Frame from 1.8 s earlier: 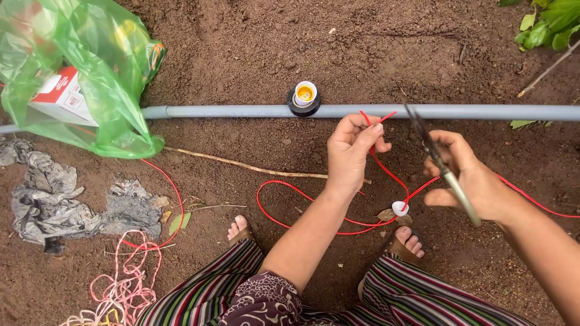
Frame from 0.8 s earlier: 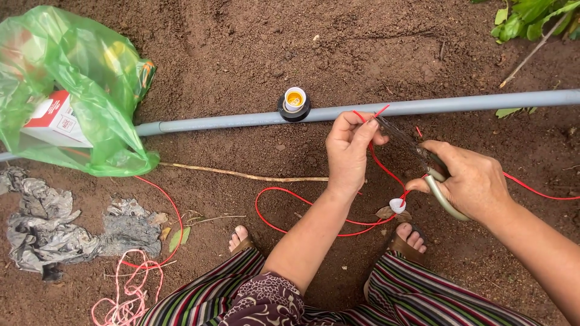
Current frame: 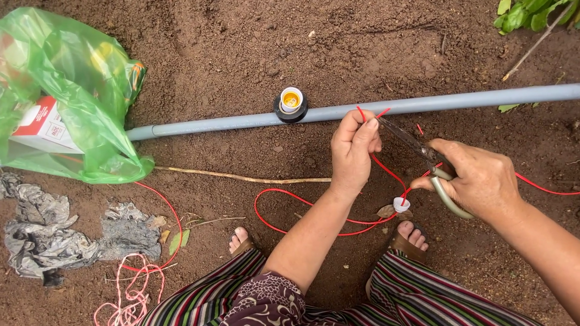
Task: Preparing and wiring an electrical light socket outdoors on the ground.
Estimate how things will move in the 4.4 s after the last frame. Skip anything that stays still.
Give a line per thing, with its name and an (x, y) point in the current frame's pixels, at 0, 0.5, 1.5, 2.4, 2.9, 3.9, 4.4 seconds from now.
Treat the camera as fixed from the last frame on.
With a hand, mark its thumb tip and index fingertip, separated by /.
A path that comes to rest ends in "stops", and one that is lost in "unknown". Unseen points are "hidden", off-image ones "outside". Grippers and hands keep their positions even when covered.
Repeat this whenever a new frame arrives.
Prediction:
scissors with pale green handles: (431, 164) (442, 164) (287, 137) (301, 129) (314, 140) (301, 127) (328, 123)
red electrical wire with white cap: (388, 170) (386, 191) (176, 205) (199, 211) (211, 178) (209, 205) (190, 227)
left hand: (373, 123)/(377, 122) (370, 135)/(372, 135) (125, 134)/(125, 130) (201, 147)/(204, 146) (191, 131)/(186, 129) (212, 144)/(209, 149) (212, 185)/(203, 192)
right hand: (416, 186)/(437, 143) (424, 184)/(444, 141) (281, 162)/(281, 110) (297, 159)/(291, 111) (307, 168)/(301, 121) (294, 152)/(290, 108) (321, 124)/(312, 98)

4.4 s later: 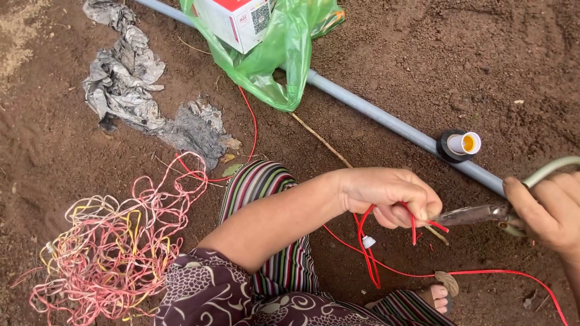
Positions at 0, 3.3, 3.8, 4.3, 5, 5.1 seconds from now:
scissors with pale green handles: (509, 210) hidden hidden (556, 182) stops
red and black pliers: hidden outside outside (330, 8) (565, 150) (554, 154)
red electrical wire with white cap: (362, 231) hidden hidden (316, 185) (436, 218) (435, 221)
right hand: (501, 206)/(507, 178) (303, 10)/(307, 3) outside (329, 27)/(326, 3) (527, 184)/(541, 164) (577, 197)/outside

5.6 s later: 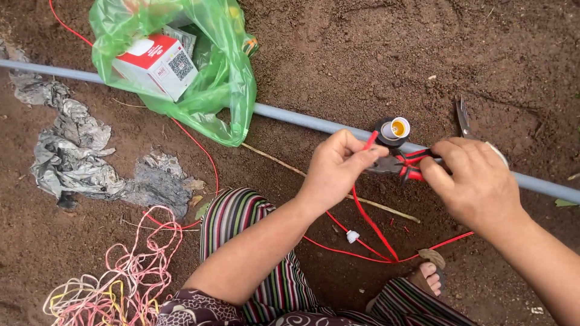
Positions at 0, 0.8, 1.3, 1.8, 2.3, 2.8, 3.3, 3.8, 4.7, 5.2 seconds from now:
red and black pliers: (412, 165) (397, 169) (397, 170) (396, 168) (396, 167) (394, 167) (396, 165) (405, 168) (414, 168) (380, 165)
red electrical wire with white cap: (368, 220) (367, 205) (358, 212) (362, 205) (360, 204) (360, 204) (362, 207) (338, 226) (359, 219) (357, 212)
left hand: (375, 154)/(363, 158) (361, 155)/(359, 154) (365, 156)/(356, 151) (356, 152)/(359, 147) (357, 153)/(356, 147) (355, 153)/(353, 148) (353, 149)/(355, 155) (362, 170)/(359, 173) (368, 173)/(371, 166) (357, 153)/(356, 151)
right hand: (427, 169)/(430, 157) (417, 219)/(384, 176) (399, 200)/(401, 192) (398, 196)/(407, 193) (399, 193)/(406, 185) (402, 193)/(412, 150) (410, 193)/(400, 159) (413, 169)/(405, 149) (422, 150)/(419, 131) (384, 200)/(372, 144)

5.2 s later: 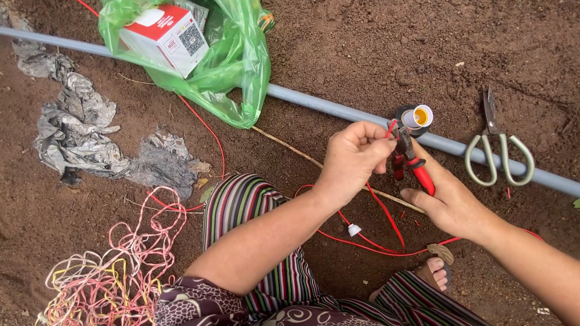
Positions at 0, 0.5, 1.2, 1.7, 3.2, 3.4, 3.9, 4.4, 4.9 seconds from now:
red and black pliers: (411, 160) (407, 157) (413, 154) (418, 156) (396, 150) (400, 152) (408, 147) (418, 157) (424, 180)
red electrical wire with white cap: (383, 208) (383, 207) (387, 210) (365, 220) (389, 207) (393, 212) (384, 214) (355, 221) (344, 229)
left hand: (388, 146)/(388, 143) (384, 143)/(386, 142) (389, 142)/(390, 147) (390, 154)/(394, 156) (367, 126)/(377, 125) (371, 129)/(371, 124) (383, 131)/(386, 128) (391, 155)/(397, 157) (390, 185)/(396, 186)
right hand: (410, 197)/(403, 138) (401, 183)/(397, 137) (409, 179)/(401, 148) (427, 161)/(423, 133) (381, 173)/(376, 154) (385, 175)/(382, 149) (397, 172)/(396, 144) (425, 167)/(413, 141) (422, 167)/(418, 144)

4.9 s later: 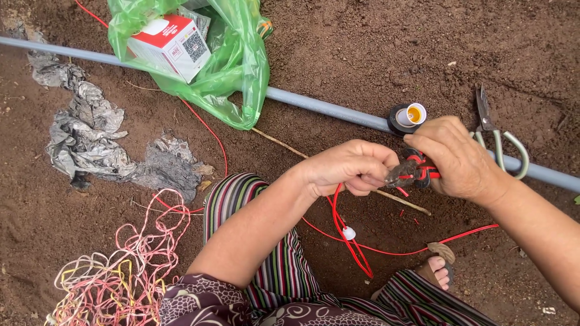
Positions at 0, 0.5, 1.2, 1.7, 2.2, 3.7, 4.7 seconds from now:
red and black pliers: (417, 172) (413, 152) (404, 150) (405, 152) (410, 154) (409, 148) (400, 149)
red electrical wire with white cap: (338, 220) (367, 214) (374, 209) (375, 211) (369, 216) (385, 213) (391, 212)
left hand: (382, 176)/(388, 177) (383, 144)/(385, 145) (378, 141)/(376, 142) (377, 141)/(374, 143) (381, 137)/(381, 143) (379, 137)/(384, 147) (375, 138)/(378, 143)
right hand: (415, 160)/(409, 136) (422, 166)/(410, 140) (407, 180)/(393, 139) (408, 176)/(402, 143) (416, 187)/(398, 162) (415, 168)/(408, 138) (412, 178)/(403, 134)

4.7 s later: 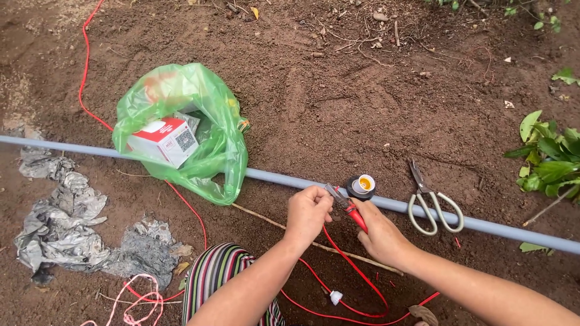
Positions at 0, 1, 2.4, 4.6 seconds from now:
red and black pliers: (350, 208) (351, 209) (363, 208) hidden
red electrical wire with white cap: (349, 261) (361, 261) (344, 256) (166, 222)
left hand: (329, 200)/(332, 204) (330, 202)/(333, 205) (334, 206)/(340, 212) (346, 203)/(355, 214)
right hand: (362, 232)/(351, 196) (366, 233)/(353, 195) (380, 234)/(361, 203) unknown

